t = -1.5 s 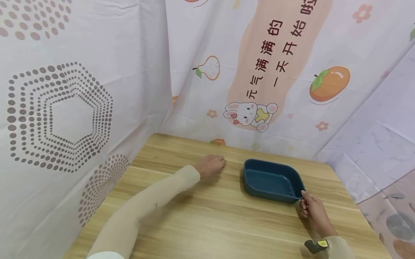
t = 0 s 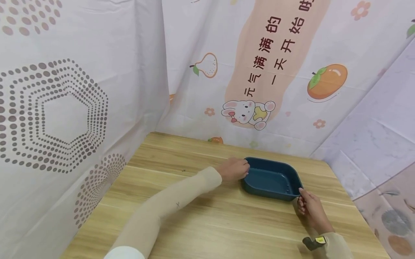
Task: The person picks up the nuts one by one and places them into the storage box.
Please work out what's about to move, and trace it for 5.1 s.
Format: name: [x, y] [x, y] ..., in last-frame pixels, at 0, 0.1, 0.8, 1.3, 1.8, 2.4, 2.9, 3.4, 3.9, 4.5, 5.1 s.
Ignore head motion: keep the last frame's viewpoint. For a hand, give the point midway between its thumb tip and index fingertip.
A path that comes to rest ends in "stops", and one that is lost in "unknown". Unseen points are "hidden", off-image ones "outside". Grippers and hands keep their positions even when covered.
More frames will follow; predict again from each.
left hand: [246, 173] [247, 174] [246, 174] [246, 175] [241, 173] [221, 171] [198, 172] [184, 171] [180, 171] [178, 171] [176, 170]

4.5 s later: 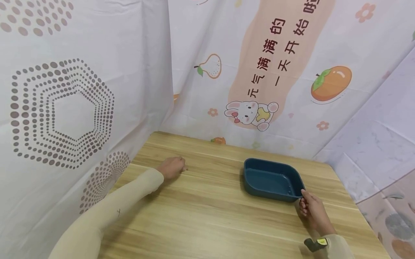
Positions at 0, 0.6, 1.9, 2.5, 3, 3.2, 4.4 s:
left hand: [181, 170] [179, 169] [181, 167] [183, 167] [186, 166] [188, 166] [204, 165]

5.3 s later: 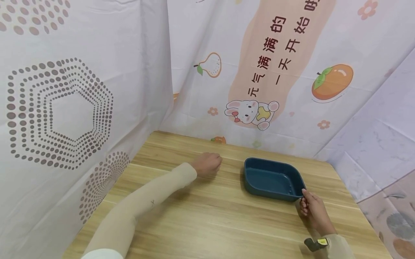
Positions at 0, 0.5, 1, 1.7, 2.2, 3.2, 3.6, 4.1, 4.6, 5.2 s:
left hand: [216, 166] [223, 167] [231, 166] [245, 172] [247, 173] [230, 168] [211, 167] [191, 170] [183, 171] [185, 172]

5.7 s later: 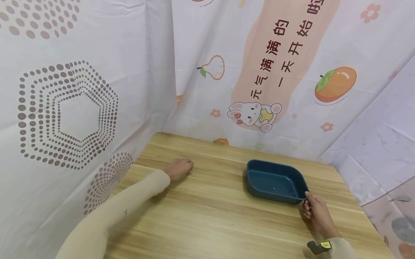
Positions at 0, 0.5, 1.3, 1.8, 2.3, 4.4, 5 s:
left hand: [188, 173] [186, 172] [185, 170] [188, 170] [192, 170] [218, 169] [230, 172]

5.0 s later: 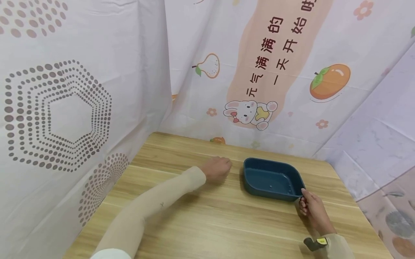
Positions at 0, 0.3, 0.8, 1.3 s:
left hand: [226, 170] [232, 171] [243, 173] [247, 175]

